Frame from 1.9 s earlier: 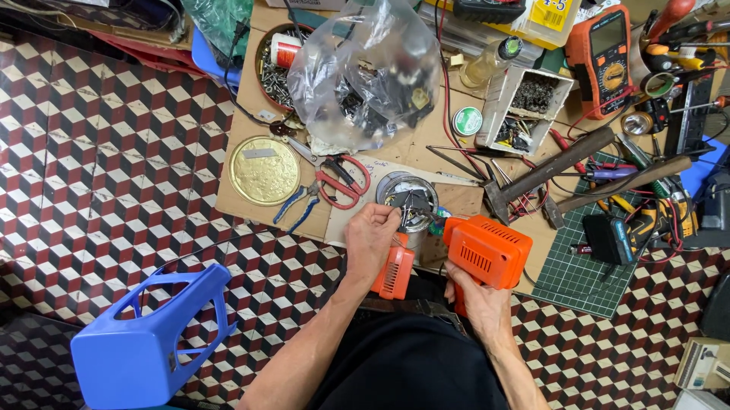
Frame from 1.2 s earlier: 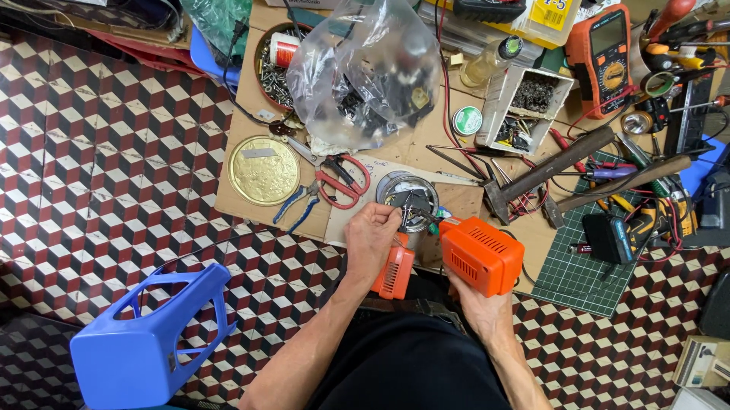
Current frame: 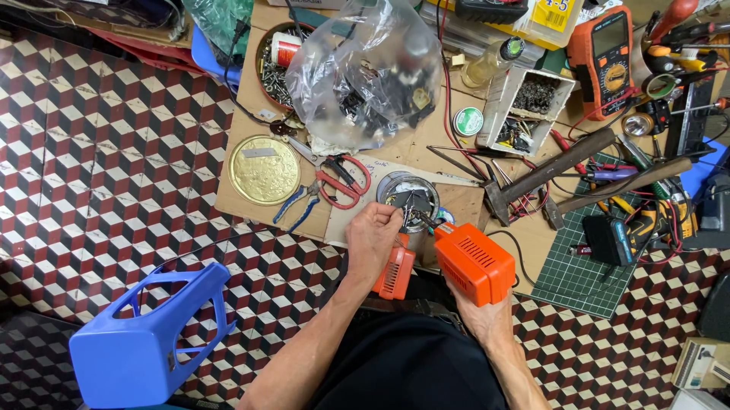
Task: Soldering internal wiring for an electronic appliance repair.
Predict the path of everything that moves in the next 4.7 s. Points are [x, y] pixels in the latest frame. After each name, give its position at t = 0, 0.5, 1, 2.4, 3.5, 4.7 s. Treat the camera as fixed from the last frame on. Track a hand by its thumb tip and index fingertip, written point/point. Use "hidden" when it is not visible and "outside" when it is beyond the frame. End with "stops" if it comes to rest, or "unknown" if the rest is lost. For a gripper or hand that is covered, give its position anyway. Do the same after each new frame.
bright orange soldering gun: [474, 263] [480, 259] [481, 259] [492, 243] stops
right hand: [445, 272]/[451, 249] [447, 272]/[460, 246] [449, 272]/[460, 248] [459, 257]/[457, 257] [460, 259]/[457, 259] [456, 263]/[455, 261]

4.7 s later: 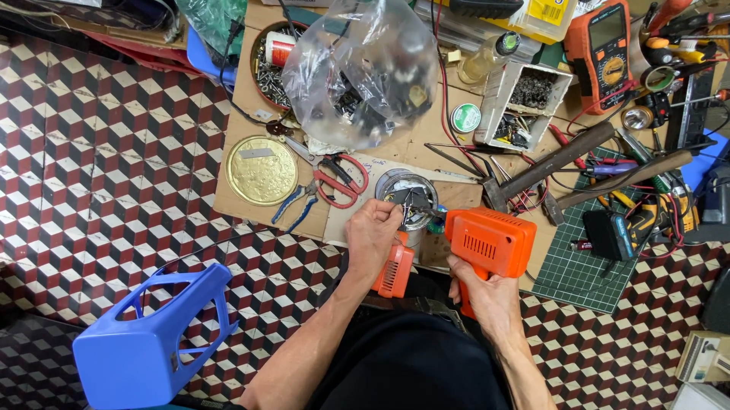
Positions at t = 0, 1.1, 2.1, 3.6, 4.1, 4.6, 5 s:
bright orange soldering gun: [489, 244] [486, 247] [485, 248] [485, 248] [482, 250] [474, 262] [471, 266]
right hand: [454, 259]/[453, 257] [449, 264]/[454, 254] [448, 266]/[453, 256] [450, 263]/[453, 257] [449, 266]/[454, 258] [448, 274]/[452, 253] [447, 274]/[449, 254]

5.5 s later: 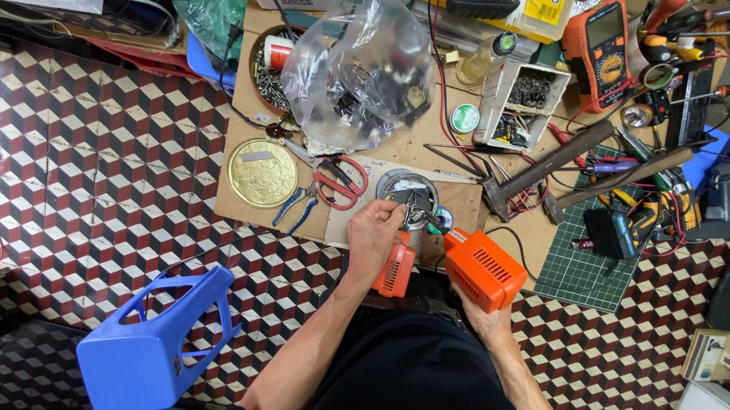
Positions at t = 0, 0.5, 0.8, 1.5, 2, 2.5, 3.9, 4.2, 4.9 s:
bright orange soldering gun: [485, 270] [486, 264] [478, 258] [477, 258] [478, 257] [480, 255] [632, 115] [630, 115] [523, 244]
left hand: [403, 208]/[400, 209] [396, 208]/[395, 208] [396, 207]/[395, 209] [397, 208]/[396, 211] [399, 209]/[397, 211] [400, 209]/[398, 211] [391, 213]/[395, 205] [386, 210]/[389, 208] [383, 219]/[386, 217]
right hand: [454, 284]/[459, 271] [452, 274]/[463, 249] [447, 271]/[456, 249] [446, 271]/[453, 248] [448, 273]/[454, 257] [454, 268]/[458, 257] [591, 135]/[585, 139] [591, 135]/[585, 135] [492, 267]/[493, 258]

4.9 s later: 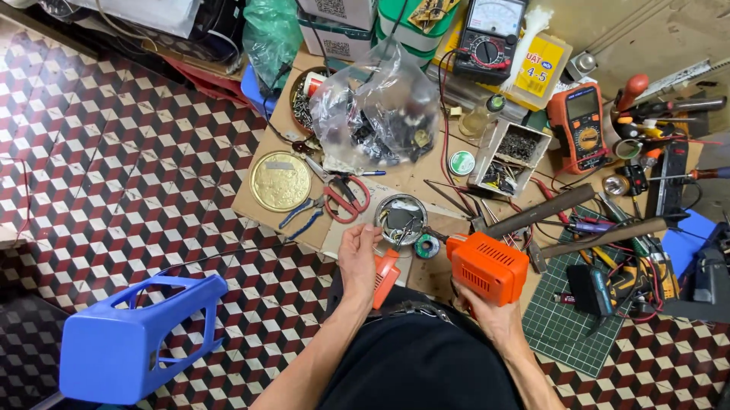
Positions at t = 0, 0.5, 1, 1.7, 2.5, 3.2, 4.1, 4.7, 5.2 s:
bright orange soldering gun: [488, 268] [480, 270] [481, 266] [476, 264] stops
left hand: [369, 228]/[373, 229] [386, 231]/[386, 236] [394, 233]/[393, 240] [394, 232]/[391, 239] [394, 233]/[392, 237] stops
right hand: [459, 284]/[462, 279] [451, 286]/[454, 284] [450, 282]/[452, 284] [447, 280]/[450, 279] [446, 280]/[449, 278] [446, 278]/[447, 278] [448, 270]/[447, 270] [447, 271]/[447, 271] [450, 280]/[453, 273]

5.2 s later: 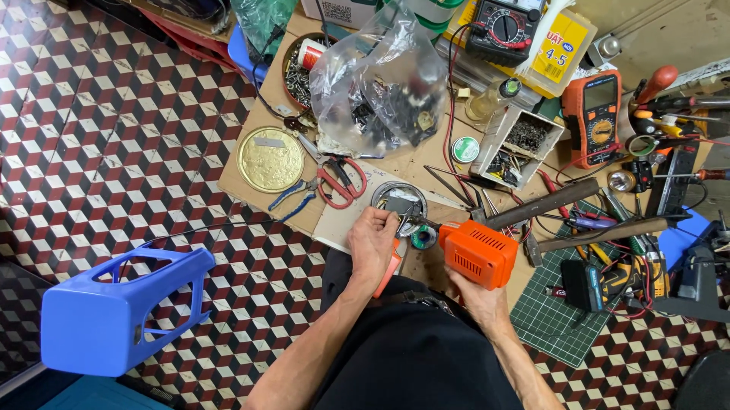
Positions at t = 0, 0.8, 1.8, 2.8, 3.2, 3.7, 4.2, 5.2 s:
bright orange soldering gun: [479, 254] [476, 257] [477, 258] [473, 260] [472, 260] [472, 261] [477, 253] [495, 246]
left hand: [395, 215]/[393, 218] [396, 215]/[393, 219] [396, 216]/[392, 220] [396, 218]/[392, 222] [397, 218]/[393, 222] [396, 215]/[392, 221] [390, 209]/[391, 215] [380, 252]/[364, 240]
right hand: [450, 271]/[453, 264] [450, 275]/[456, 265] [449, 275]/[455, 260] [449, 277]/[455, 261] [449, 279]/[455, 263] [449, 279]/[456, 263] [452, 274]/[460, 258] [489, 261]/[525, 240]

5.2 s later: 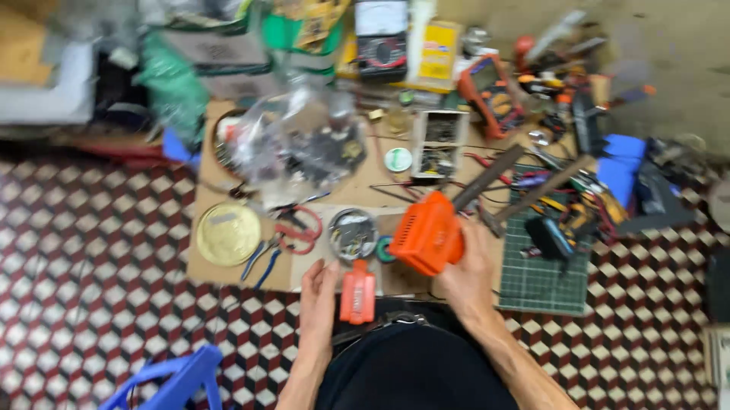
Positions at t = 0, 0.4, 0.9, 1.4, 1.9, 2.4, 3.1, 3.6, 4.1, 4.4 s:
bright orange soldering gun: [427, 233] [469, 261] [547, 333] [563, 280] [457, 253] [436, 286] [337, 313] [318, 275] [310, 268] [309, 267]
worn orange soldering gun: [357, 294] [365, 281] [435, 238] stops
blue-handled metal file: [529, 180] [529, 180] [529, 180] [529, 180] [529, 180] [550, 191] [617, 227] [403, 251] [393, 237] [392, 233]
left hand: [339, 274]/[328, 267] [382, 302]/[354, 271] [442, 248]/[434, 231] [496, 272]/[471, 239] [449, 255]/[441, 238] [424, 297]/[423, 273] [326, 325]/[325, 305] [310, 277]/[313, 263] [306, 266]/[306, 263] [305, 267]/[305, 263]
right hand: [427, 248]/[448, 219] [465, 274]/[501, 250] [540, 341]/[583, 344] [561, 299]/[601, 288] [536, 226]/[534, 210] [541, 191]/[540, 192] [607, 180]/[577, 182] [403, 274]/[403, 245] [388, 251]/[393, 229] [385, 248]/[390, 224]

